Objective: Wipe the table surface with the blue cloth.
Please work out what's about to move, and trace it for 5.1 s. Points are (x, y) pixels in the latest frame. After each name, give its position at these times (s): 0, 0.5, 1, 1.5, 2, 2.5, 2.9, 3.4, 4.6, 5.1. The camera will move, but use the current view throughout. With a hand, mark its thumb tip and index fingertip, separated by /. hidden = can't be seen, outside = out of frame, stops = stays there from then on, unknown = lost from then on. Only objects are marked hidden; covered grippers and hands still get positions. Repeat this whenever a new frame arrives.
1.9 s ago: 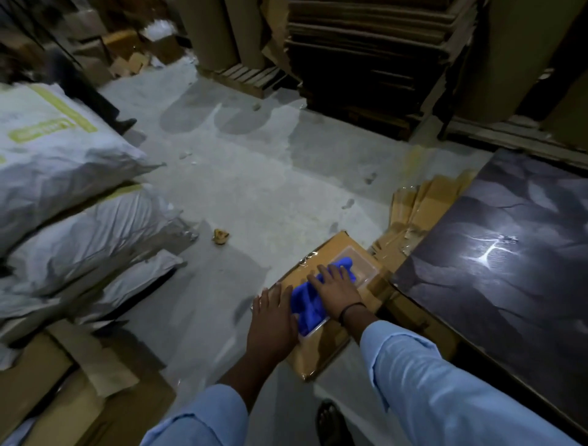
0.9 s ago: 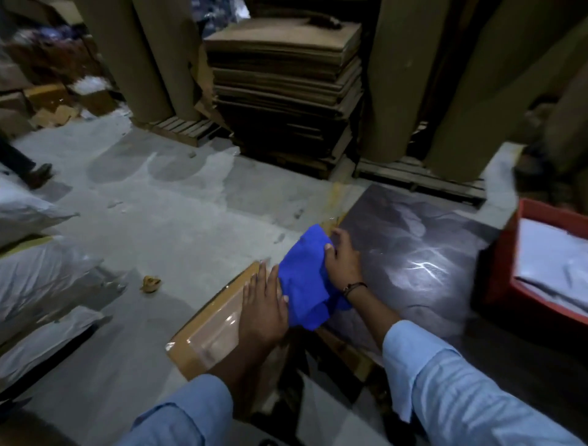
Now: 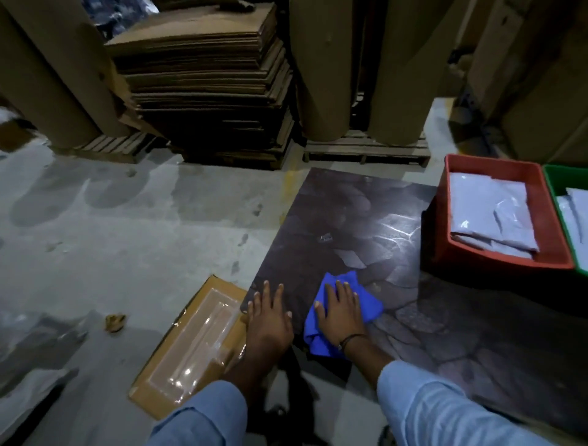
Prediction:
blue cloth: (340, 311) (335, 302) (340, 288) (341, 283) (346, 283) (352, 279) (333, 282) (350, 233) (324, 191) (342, 221)
left hand: (287, 312)/(278, 284) (297, 279)/(296, 257) (295, 275)/(299, 253) (294, 275)/(298, 252) (295, 274)/(299, 252) (295, 276)/(299, 253) (295, 275)/(298, 252) (312, 226)/(305, 209) stops
right hand: (315, 305)/(327, 288) (316, 293)/(328, 271) (322, 281)/(331, 261) (320, 280)/(332, 258) (326, 282)/(333, 259) (329, 274)/(342, 254) (317, 281)/(322, 257) (332, 232)/(340, 215) (310, 194)/(314, 180) (327, 213)/(337, 199)

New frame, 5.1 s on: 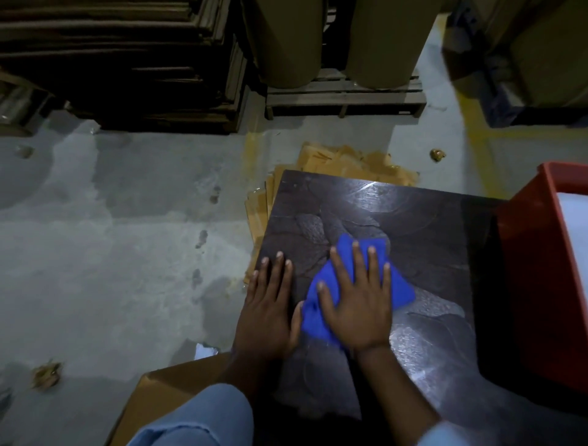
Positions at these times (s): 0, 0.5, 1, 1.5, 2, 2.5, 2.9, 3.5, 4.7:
blue cloth: (354, 289) (351, 260) (355, 237) (392, 267) (424, 366) (442, 241) (431, 313) (429, 289) (457, 397)
left hand: (300, 304)/(286, 264) (300, 303)/(285, 265) (300, 303)/(285, 265) (301, 303)/(285, 265) (340, 302)/(327, 259) (367, 292)/(355, 251) (367, 293)/(355, 250) (366, 293)/(355, 250) (383, 415)/(362, 357)
right hand: (324, 276)/(339, 243) (323, 261)/(335, 227) (330, 243)/(341, 212) (365, 259)/(382, 233) (400, 351)/(411, 314) (422, 231)/(436, 210) (403, 303)/(424, 271) (404, 280)/(421, 247) (425, 384)/(445, 344)

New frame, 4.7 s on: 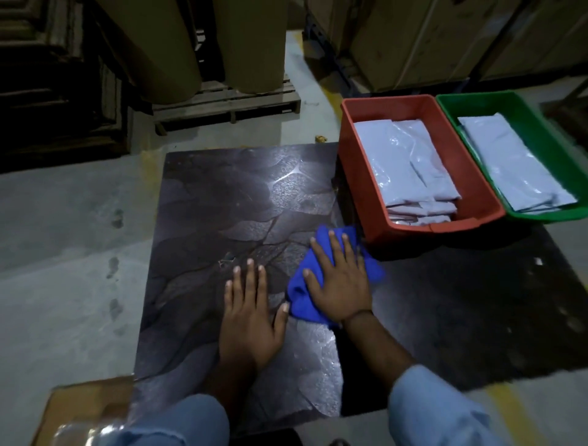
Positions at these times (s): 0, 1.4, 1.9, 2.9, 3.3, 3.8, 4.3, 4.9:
blue cloth: (332, 274) (351, 318) (350, 342) (430, 308) (429, 324) (449, 338) (439, 346) (444, 329)
left hand: (283, 305)/(259, 271) (284, 304)/(260, 270) (284, 305)/(260, 270) (366, 319)/(351, 285) stops
right hand: (309, 274)/(317, 242) (328, 317)/(330, 282) (333, 341)/(332, 302) (417, 301)/(413, 270) (415, 320)/(405, 287) (424, 340)/(415, 304) (410, 344)/(413, 303) (416, 322)/(422, 285)

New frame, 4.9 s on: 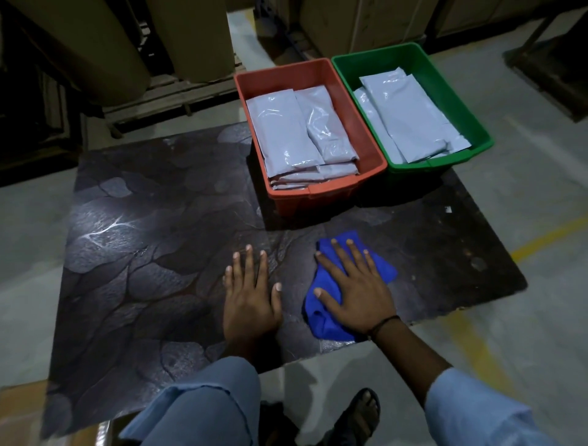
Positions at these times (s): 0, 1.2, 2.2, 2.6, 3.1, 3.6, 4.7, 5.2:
blue cloth: (345, 286) (426, 284) (458, 219) (456, 212) (475, 248) (485, 264) (266, 309) (226, 286)
left hand: (274, 285)/(259, 255) (324, 279)/(310, 249) (400, 243)/(380, 213) (401, 242)/(380, 213) (399, 243)/(380, 213) (401, 244)/(380, 214) (198, 297)/(186, 269) (171, 250)/(153, 227)
right hand: (319, 283)/(325, 247) (404, 274)/(412, 247) (441, 220)/(448, 198) (443, 203)/(453, 185) (464, 235)/(477, 216) (471, 256)/(482, 234) (238, 319)/(239, 284) (199, 278)/(218, 242)

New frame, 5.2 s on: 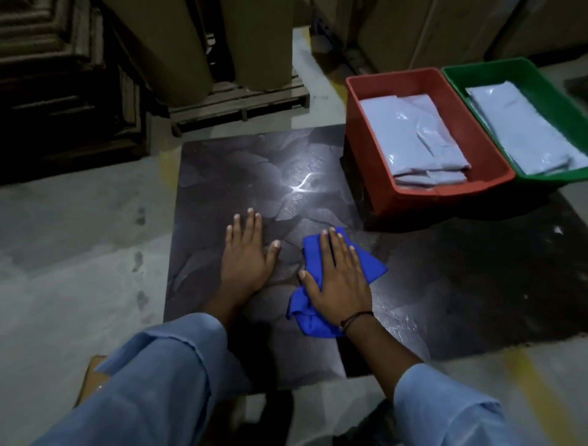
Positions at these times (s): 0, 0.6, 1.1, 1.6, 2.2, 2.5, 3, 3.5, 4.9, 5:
blue cloth: (331, 280) (301, 147) (336, 307) (299, 237) (271, 164) (290, 291) (276, 289) (255, 174) (229, 194) (221, 179)
left hand: (276, 239)/(256, 216) (274, 223)/(255, 197) (275, 224)/(256, 201) (248, 220)/(227, 200) (245, 218)/(225, 196) (240, 225)/(222, 204) (218, 242)/(191, 221) (219, 241)/(191, 218) (210, 289)/(186, 259) (210, 289)/(185, 259)
right hand: (305, 269)/(324, 236) (282, 139)/(297, 127) (309, 305)/(322, 267) (275, 224)/(287, 200) (250, 163)/(259, 147) (264, 288)/(273, 254) (249, 274)/(265, 244) (232, 167)/(246, 151) (203, 188)/(216, 170) (194, 172)/(206, 156)

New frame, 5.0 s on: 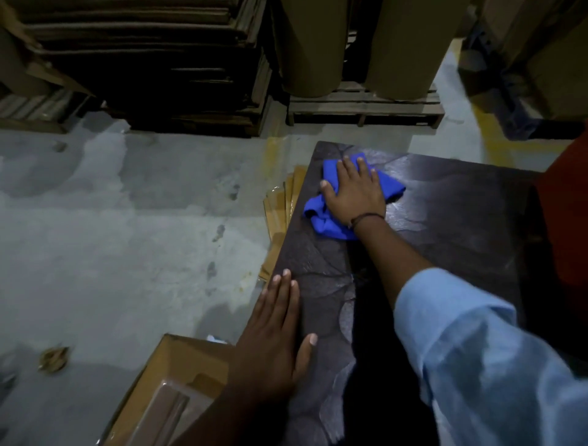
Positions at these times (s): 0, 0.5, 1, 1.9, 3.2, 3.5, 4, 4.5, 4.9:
blue cloth: (349, 196) (327, 201) (316, 327) (264, 412) outside outside outside outside outside
left hand: (309, 332)/(292, 283) (311, 332)/(294, 283) (264, 388)/(244, 338) outside/(221, 400) outside outside outside outside outside
right hand: (324, 181)/(340, 165) (302, 197)/(307, 175) (279, 325)/(295, 281) outside/(245, 378) outside outside outside outside outside

